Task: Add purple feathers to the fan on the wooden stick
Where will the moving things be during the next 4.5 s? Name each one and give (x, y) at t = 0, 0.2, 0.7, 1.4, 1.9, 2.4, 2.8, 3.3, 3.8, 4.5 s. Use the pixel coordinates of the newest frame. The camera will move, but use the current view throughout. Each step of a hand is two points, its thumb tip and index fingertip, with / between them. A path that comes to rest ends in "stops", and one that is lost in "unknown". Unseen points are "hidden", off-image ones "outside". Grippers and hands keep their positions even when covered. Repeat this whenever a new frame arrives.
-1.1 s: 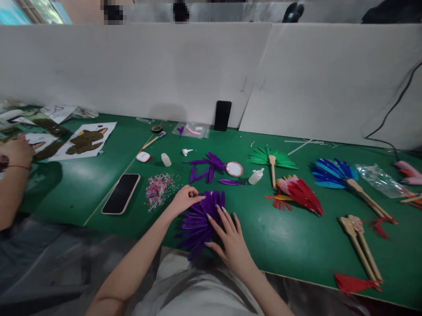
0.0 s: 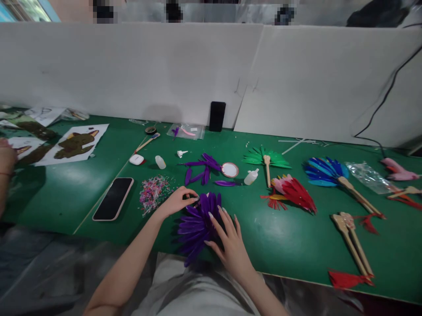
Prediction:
purple feather fan on wooden stick: (200, 226) (203, 225) (208, 227) (210, 227) (213, 227) (212, 224) (209, 219) (202, 219) (207, 219) (208, 219)
single purple feather: (188, 176) (188, 176) (188, 176) (188, 176) (193, 178) (197, 177) (190, 173) (201, 191) (187, 174) (187, 174)
left hand: (197, 199)/(198, 198) (197, 205)/(201, 199) (202, 207)/(203, 203) (206, 211)/(203, 207) (201, 177)/(199, 179) (203, 178)/(200, 174) (189, 165)/(189, 167) (199, 183)/(196, 183) (187, 164)/(186, 160) (188, 173)/(191, 174)
right hand: (210, 239)/(210, 216) (213, 238)/(215, 214) (218, 238)/(223, 213) (219, 239)/(224, 214) (223, 236)/(230, 213) (223, 233)/(231, 211) (220, 225)/(227, 205) (209, 209)/(207, 207) (230, 218)/(227, 210) (234, 212)/(227, 206)

